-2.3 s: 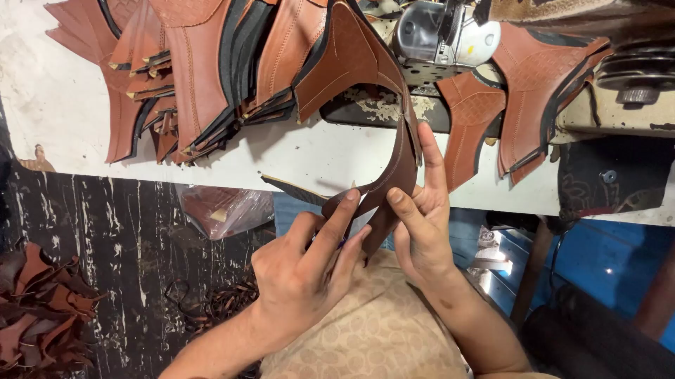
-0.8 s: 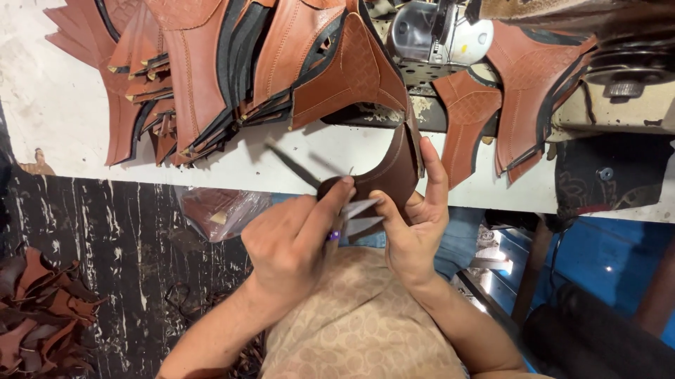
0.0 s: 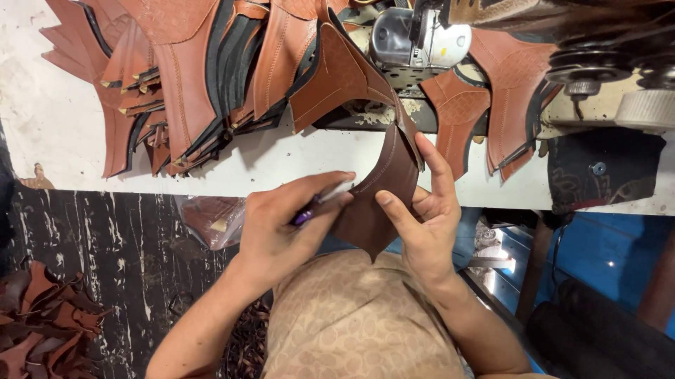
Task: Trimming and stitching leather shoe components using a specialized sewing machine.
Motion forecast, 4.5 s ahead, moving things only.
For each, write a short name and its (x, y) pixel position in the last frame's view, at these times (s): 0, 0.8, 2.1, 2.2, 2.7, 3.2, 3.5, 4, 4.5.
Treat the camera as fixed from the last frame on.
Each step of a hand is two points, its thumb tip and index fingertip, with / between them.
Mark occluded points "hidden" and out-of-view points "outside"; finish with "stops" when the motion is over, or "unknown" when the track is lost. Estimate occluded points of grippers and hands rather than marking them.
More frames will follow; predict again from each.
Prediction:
purple-handled thread snips: (322, 203) (396, 158) (390, 179) (389, 180) (371, 174) (382, 198) (422, 207) (414, 196) (413, 196)
brown leather sandal upper with strap: (378, 202) (439, 180) (431, 182) (432, 183) (432, 181) (452, 191) (432, 191) (433, 204) (435, 204)
brown leather sandal upper with beige loop: (344, 72) (364, 117) (364, 120) (364, 120) (364, 120) (372, 96) (391, 84) stops
left hand: (336, 202)/(348, 172) (404, 165)/(405, 140) (378, 189)/(405, 169) (379, 190)/(405, 168) (379, 176)/(378, 153) (404, 200)/(408, 155) (429, 223)/(432, 182) (425, 209)/(437, 172) (426, 212)/(437, 172)
right hand: (382, 196)/(421, 138) (417, 185)/(421, 166) (418, 179)/(423, 171) (417, 178)/(422, 171) (421, 179)/(419, 171) (488, 185)/(482, 160) (460, 198)/(449, 186) (470, 199)/(457, 185) (468, 200)/(453, 183)

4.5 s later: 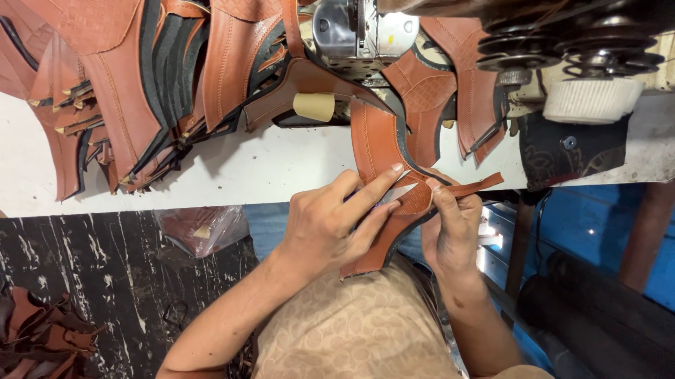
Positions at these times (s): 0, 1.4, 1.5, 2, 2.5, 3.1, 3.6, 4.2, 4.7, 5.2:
purple-handled thread snips: (378, 193) (379, 188) (379, 187) (378, 188) (378, 186) (381, 192) (380, 191) (377, 194) (360, 194) (377, 192)
left hand: (394, 208)/(399, 165) (401, 207)/(403, 161) (399, 205)/(400, 159) (396, 209)/(396, 161) (399, 200)/(395, 159) (401, 208)/(404, 166) (399, 209)/(402, 166) (399, 212)/(402, 169) (387, 194)/(386, 149) (397, 209)/(400, 166)
right hand: (440, 189)/(425, 172) (445, 183)/(430, 177) (447, 184)/(429, 170) (440, 186)/(423, 170) (430, 188)/(419, 171) (446, 179)/(428, 167) (440, 184)/(422, 168) (437, 185)/(422, 170) (438, 187)/(427, 194) (441, 188)/(426, 179)

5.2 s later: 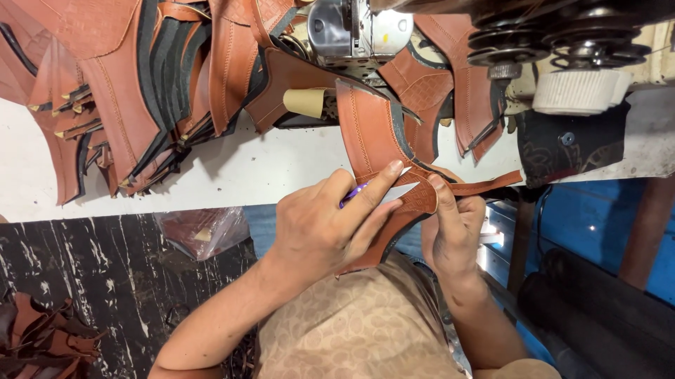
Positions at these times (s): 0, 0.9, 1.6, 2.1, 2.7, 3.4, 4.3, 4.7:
purple-handled thread snips: (376, 189) (369, 191) (368, 189) (377, 194) (387, 201) (383, 193) (385, 189) (315, 158)
brown leather sandal upper with strap: (411, 195) (401, 197) (399, 194) (391, 192) (400, 214) (420, 191) (402, 199) (415, 190)
left hand: (396, 207)/(398, 163) (390, 207)/(390, 164) (387, 205)/(388, 164) (354, 172)/(362, 146) (385, 196)/(396, 169) (402, 209)/(404, 162) (386, 188)/(400, 152) (344, 163)/(350, 167)
right hand: (440, 185)/(425, 177) (429, 189)/(414, 195) (424, 185)/(411, 175) (423, 189)/(412, 201) (426, 186)/(413, 176) (448, 170)/(430, 163) (433, 181)/(418, 172) (455, 171)/(442, 164)

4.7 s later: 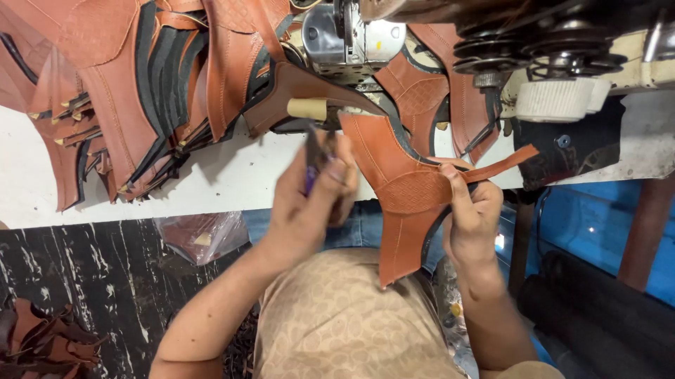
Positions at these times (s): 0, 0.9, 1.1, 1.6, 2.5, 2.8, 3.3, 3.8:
purple-handled thread snips: (314, 160) (346, 232) (365, 166) (372, 164) (387, 144) (382, 147) (372, 152) (362, 158)
brown leather sandal upper with strap: (413, 192) (412, 184) (423, 155) (404, 153) (398, 159) (398, 154) (396, 156) (385, 184)
left hand: (343, 165)/(349, 169) (350, 231)/(369, 220) (367, 172)/(382, 133) (364, 174)/(376, 128) (377, 155)/(400, 126) (380, 141)/(387, 113) (372, 148)/(389, 121) (379, 162)/(367, 124)
right hand: (452, 173)/(440, 166) (432, 155)/(418, 157) (445, 131)/(449, 119) (406, 156)/(417, 129) (415, 137)/(414, 129) (423, 135)/(422, 137) (411, 138)/(415, 131) (403, 173)/(398, 176)

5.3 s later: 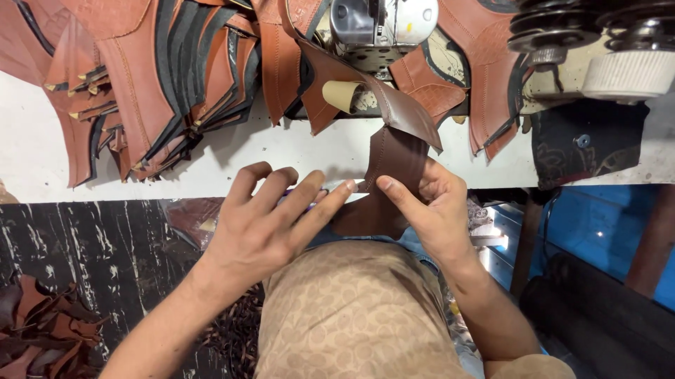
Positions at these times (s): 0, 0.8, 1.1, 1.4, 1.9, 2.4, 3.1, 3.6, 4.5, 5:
purple-handled thread snips: (327, 193) (344, 217) (348, 248) (324, 185) (308, 191) (314, 193) (344, 195) (345, 203) (337, 181) (317, 175)
brown leather sandal upper with strap: (386, 189) (378, 179) (372, 181) (372, 188) (370, 191) (370, 192) (369, 173) (370, 167) (372, 183) (368, 190)
brown leather sandal upper with beige loop: (369, 95) (365, 97) (370, 93) (367, 92) (365, 92) (364, 92) (362, 96) (353, 93) (373, 84) (374, 84)
left hand: (310, 206)/(348, 180) (350, 200)/(346, 179) (344, 242)/(358, 227) (320, 198)/(328, 160) (295, 191)/(330, 163) (297, 189)/(334, 163) (314, 203)/(328, 174) (325, 186)/(326, 169) (334, 196)/(337, 167) (319, 190)/(319, 169)
right hand: (385, 182)/(383, 161) (369, 182)/(369, 158) (375, 172)/(373, 151) (375, 174)/(373, 151) (375, 179)/(375, 155) (374, 180)/(371, 158) (362, 188)/(364, 160) (357, 190)/(355, 165) (386, 162)/(367, 169) (388, 165)/(371, 167)

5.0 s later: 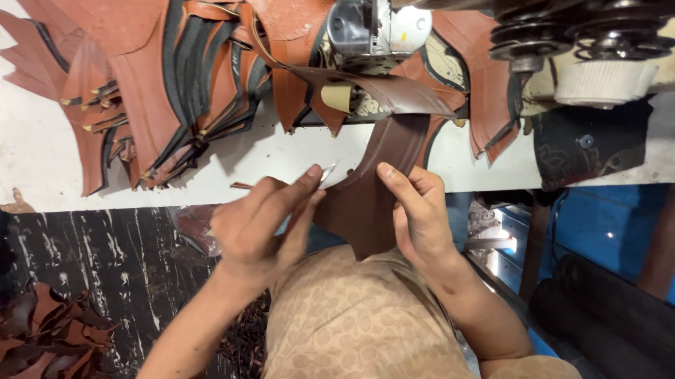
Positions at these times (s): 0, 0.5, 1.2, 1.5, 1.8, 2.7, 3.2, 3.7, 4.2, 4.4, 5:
purple-handled thread snips: (319, 181) (332, 202) (338, 207) (283, 195) (334, 216) (312, 201) (338, 189) (321, 201) (331, 194) (334, 192) (339, 188)
brown leather sandal upper with strap: (369, 195) (382, 193) (385, 194) (368, 201) (377, 185) (366, 191) (368, 187) (364, 185) (368, 185) (368, 183) (373, 177)
brown leather sandal upper with beige loop: (374, 92) (367, 93) (367, 98) (355, 109) (360, 105) (361, 98) (367, 96) (362, 103) (373, 92) (373, 96) (368, 106)
left hand: (321, 196)/(320, 175) (333, 220)/(345, 179) (342, 224)/(355, 186) (293, 205)/(297, 166) (330, 210)/(343, 178) (317, 212)/(306, 174) (341, 200)/(335, 172) (333, 200)/(325, 187) (343, 199)/(327, 174) (345, 197)/(332, 172) (345, 191)/(331, 167)
right hand: (388, 170)/(372, 172) (390, 178)/(376, 177) (387, 180)/(377, 178) (370, 191)/(363, 182) (374, 188)/(366, 179) (372, 179)/(364, 174) (377, 179)/(362, 183) (366, 187)/(357, 189) (380, 178)/(369, 190) (376, 182)/(365, 189) (366, 190)/(360, 196)

